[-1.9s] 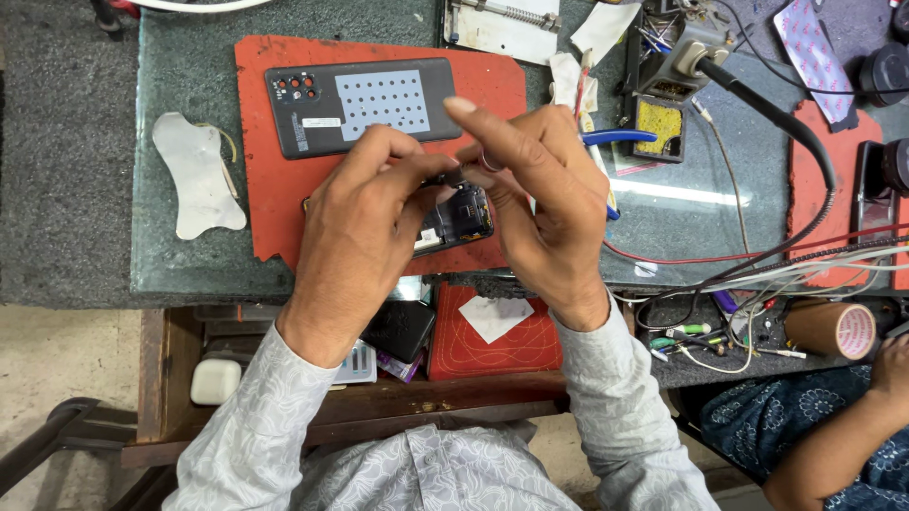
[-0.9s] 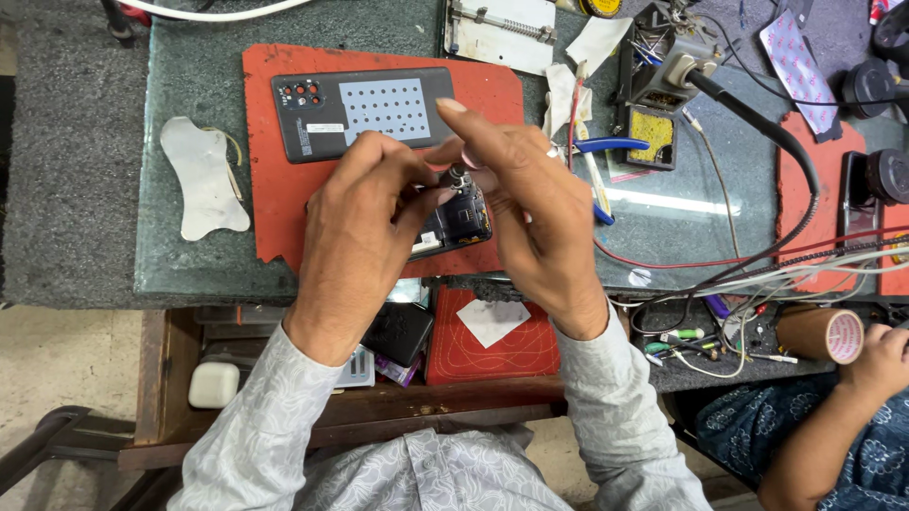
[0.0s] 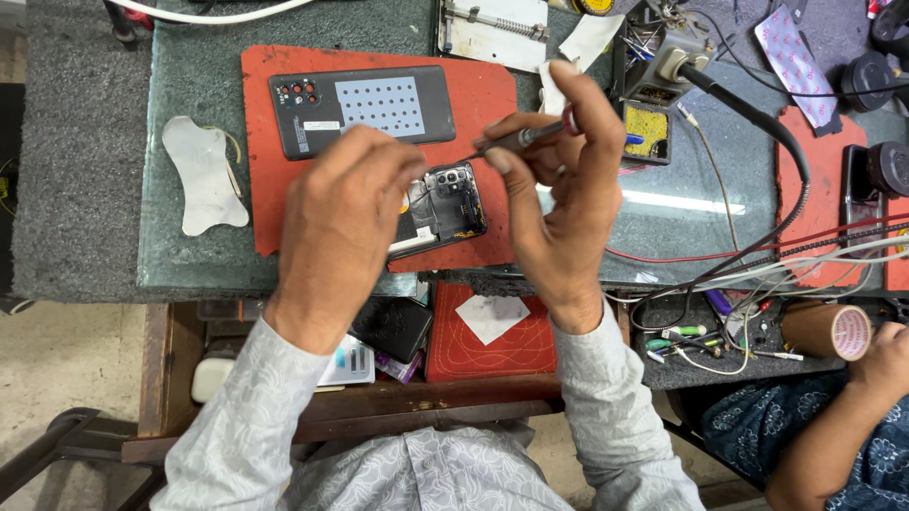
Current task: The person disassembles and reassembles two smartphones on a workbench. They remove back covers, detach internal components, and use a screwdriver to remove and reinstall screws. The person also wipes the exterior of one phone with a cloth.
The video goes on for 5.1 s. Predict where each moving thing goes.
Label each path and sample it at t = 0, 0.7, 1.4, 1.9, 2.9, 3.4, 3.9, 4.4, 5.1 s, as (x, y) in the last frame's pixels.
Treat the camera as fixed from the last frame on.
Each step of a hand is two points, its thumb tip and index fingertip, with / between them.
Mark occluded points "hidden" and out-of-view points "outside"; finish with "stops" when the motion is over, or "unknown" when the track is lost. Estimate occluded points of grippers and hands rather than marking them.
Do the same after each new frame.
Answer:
precision screwdriver with red cap: (523, 138) (513, 141) (498, 142) (500, 131) (500, 132) (541, 131) (538, 198) (515, 187) (505, 192)
left hand: (415, 170)/(413, 160) (388, 147)/(380, 139) (432, 165)/(435, 153) (429, 167)/(436, 154) (431, 169)/(436, 153) (442, 172)/(437, 156) (474, 158)/(465, 150) (462, 168)/(459, 156) (461, 156)/(447, 150)
right hand: (495, 150)/(558, 83) (488, 152)/(526, 93) (493, 136)/(488, 85) (512, 139)/(512, 74) (499, 150)/(512, 79) (523, 142)/(594, 72) (525, 204)/(510, 189) (489, 212)/(488, 192) (479, 215)/(478, 192)

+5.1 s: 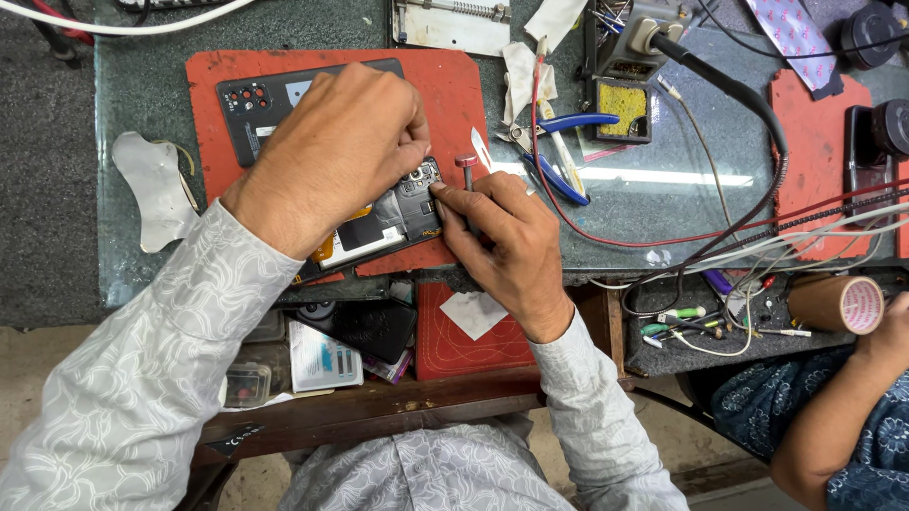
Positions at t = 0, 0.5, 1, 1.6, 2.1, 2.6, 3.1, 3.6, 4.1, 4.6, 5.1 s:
precision screwdriver with red cap: (467, 185) (468, 184) (466, 186) (467, 184) (466, 185) (466, 185) (485, 193) (440, 147) (408, 131) (393, 147) (390, 140)
left hand: (421, 150)/(406, 145) (427, 158)/(420, 136) (424, 150)/(408, 134) (432, 142)/(419, 135) (434, 162)/(407, 141) (422, 163)/(403, 140) (337, 101)/(331, 78) (403, 222)/(383, 148) (395, 222)/(375, 149) (397, 221)/(378, 163) (396, 221)/(376, 153)
right hand: (443, 210)/(438, 187) (443, 209)/(440, 186) (442, 209)/(439, 188) (441, 208)/(439, 185) (442, 210)/(440, 186) (442, 209)/(439, 185) (479, 184)/(470, 150) (441, 159)/(472, 89) (401, 147)/(402, 73) (373, 155)/(368, 100) (394, 140)/(359, 88)

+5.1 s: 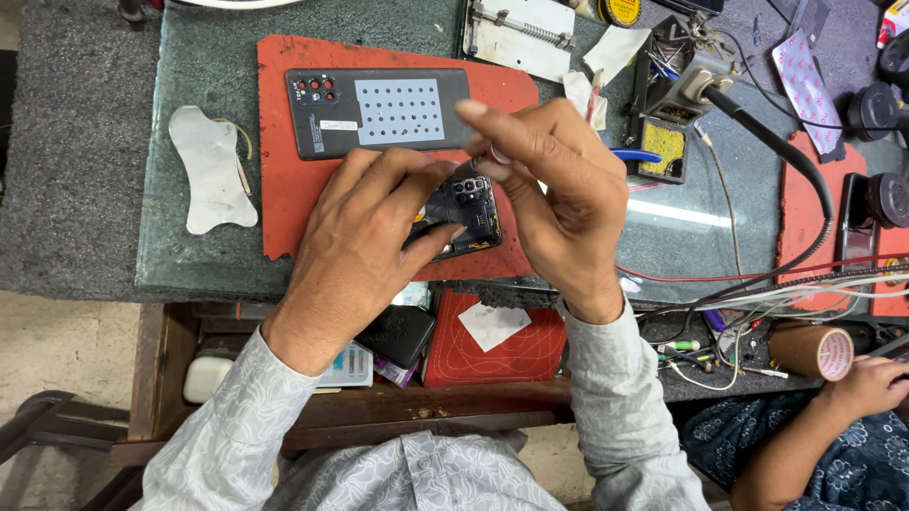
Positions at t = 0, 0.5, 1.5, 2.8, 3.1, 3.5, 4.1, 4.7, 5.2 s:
precision screwdriver with red cap: (483, 162) (471, 158) (476, 152) (619, 179) (616, 176) (612, 177) stops
opened smartphone with orange flex cable: (409, 226) (409, 226) (409, 226) (409, 226) (409, 226) (409, 226) (410, 238) (374, 274) (387, 225)
left hand: (455, 235)/(449, 167) (460, 233)/(450, 168) (457, 234)/(444, 173) (393, 123)/(388, 115) (380, 106)/(377, 104) (442, 251)/(417, 164) (452, 248)/(430, 192) (351, 288)/(340, 252) (399, 263)/(356, 225)
right hand: (479, 161)/(471, 111) (469, 171)/(473, 104) (475, 169)/(493, 90) (603, 177)/(681, 151) (600, 175)/(673, 149) (601, 175)/(674, 147) (604, 177)/(676, 150) stops

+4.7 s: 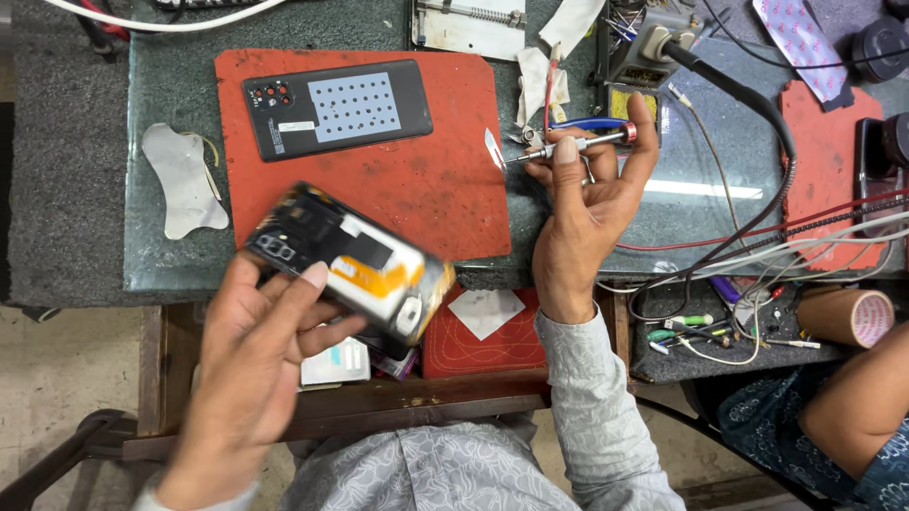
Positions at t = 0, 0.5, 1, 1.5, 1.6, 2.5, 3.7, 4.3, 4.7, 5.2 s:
precision screwdriver with red cap: (572, 145) (571, 148) (537, 168) (479, 185) (475, 184) (447, 183) (448, 185) (453, 182) (412, 187) (509, 169)
opened smartphone with orange flex cable: (349, 264) (349, 214) stops
left hand: (315, 275)/(306, 243) (349, 243)/(309, 212) (370, 323)/(376, 275) (388, 209)/(409, 169) (391, 208)/(412, 169) (427, 205)/(431, 196) (438, 208)/(425, 193) (445, 209)/(444, 176) (423, 213)/(420, 175) (443, 239)/(432, 189)
right hand: (566, 144)/(637, 99) (562, 146)/(635, 102) (520, 169)/(600, 120) (463, 193)/(498, 134) (460, 192)/(492, 132) (445, 207)/(436, 144) (440, 194)/(436, 139) (463, 174)/(453, 122) (426, 203)/(422, 138) (492, 188)/(537, 157)

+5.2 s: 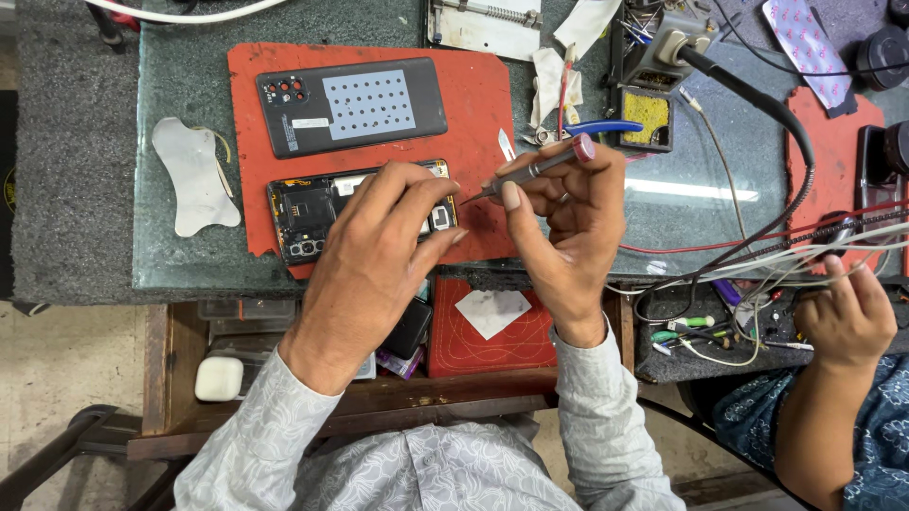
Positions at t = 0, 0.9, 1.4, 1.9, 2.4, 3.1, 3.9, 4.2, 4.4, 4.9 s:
precision screwdriver with red cap: (528, 172) (522, 181) (521, 179) (546, 176) (553, 172) (555, 169) (505, 193) (492, 189) (487, 187) (468, 185)
left hand: (462, 241)/(453, 191) (456, 230)/(443, 191) (452, 226)/(444, 194) (445, 216)/(440, 208) (436, 211)/(433, 199) (423, 145)/(414, 130) (427, 233)/(425, 171) (438, 252)/(435, 186) stops
right hand: (510, 190)/(557, 161) (495, 199)/(563, 148) (496, 197)/(562, 149) (519, 186)/(596, 146) (525, 184)/(603, 145) (527, 180)/(605, 141) (487, 205)/(544, 159) (473, 201)/(520, 140) (471, 198)/(511, 138) (444, 199)/(472, 142)

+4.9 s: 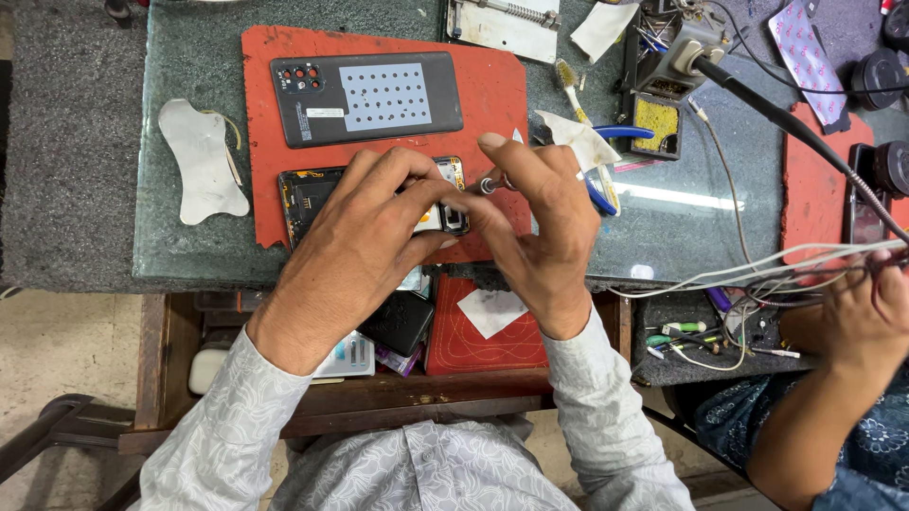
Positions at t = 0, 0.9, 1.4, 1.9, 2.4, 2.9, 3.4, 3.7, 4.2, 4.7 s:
precision screwdriver with red cap: (487, 185) (486, 179) (478, 189) (484, 188) (484, 185) (487, 182) (527, 180) (535, 201) (515, 223) (507, 223)
left hand: (450, 247)/(453, 189) (464, 202)/(447, 193) (464, 205)/(449, 188) (468, 209)/(463, 181) (446, 203)/(460, 181) (465, 211)/(448, 179) (459, 220)/(452, 195) (461, 208)/(451, 198) (444, 205)/(439, 191) (456, 204)/(440, 179)
right hand: (460, 197)/(498, 142) (483, 183)/(484, 129) (451, 226)/(474, 154) (453, 215)/(479, 150) (457, 205)/(480, 145) (457, 206)/(489, 133) (502, 191)/(561, 135) (510, 208)/(568, 148) (497, 229)/(534, 179) (495, 239)/(504, 191)

